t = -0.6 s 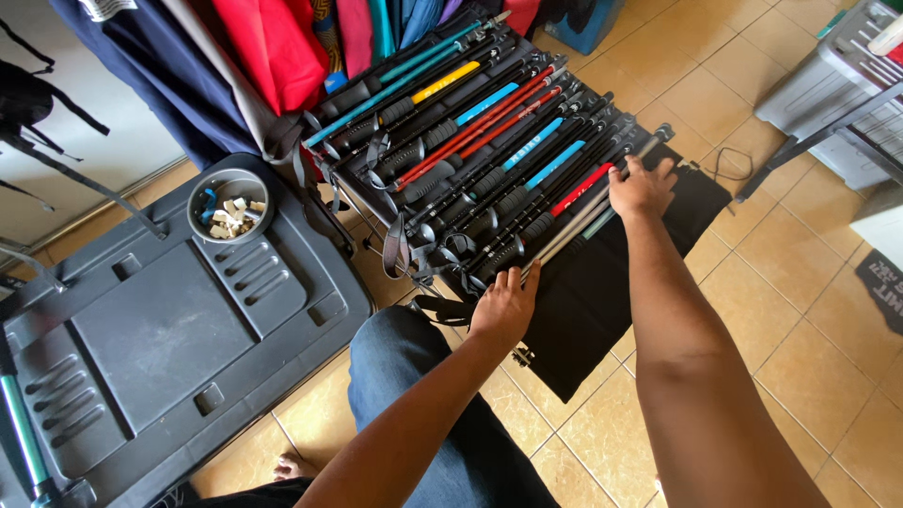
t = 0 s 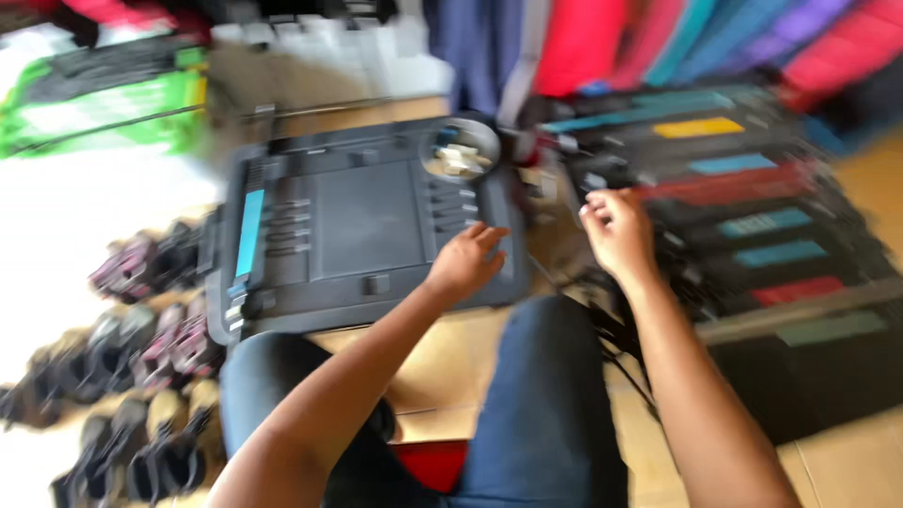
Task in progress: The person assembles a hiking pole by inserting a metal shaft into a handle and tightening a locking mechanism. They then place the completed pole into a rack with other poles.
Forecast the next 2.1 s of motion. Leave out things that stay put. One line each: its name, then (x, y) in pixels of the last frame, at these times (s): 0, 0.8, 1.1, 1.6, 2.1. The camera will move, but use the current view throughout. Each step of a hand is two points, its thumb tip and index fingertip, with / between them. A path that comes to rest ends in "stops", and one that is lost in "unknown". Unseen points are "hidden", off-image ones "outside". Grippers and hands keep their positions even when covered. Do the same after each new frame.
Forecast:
teal hiking pole with black grip: (251, 230) (220, 213) (234, 218) (287, 192) (306, 246)
left hand: (501, 254)/(506, 233) (253, 272)/(237, 265) (251, 262)/(253, 261) (330, 233)/(309, 208) (373, 243)/(372, 227)
right hand: (588, 212)/(591, 199) (257, 252)/(256, 230) (250, 254)/(261, 257) (343, 223)/(339, 219) (422, 239)/(430, 222)

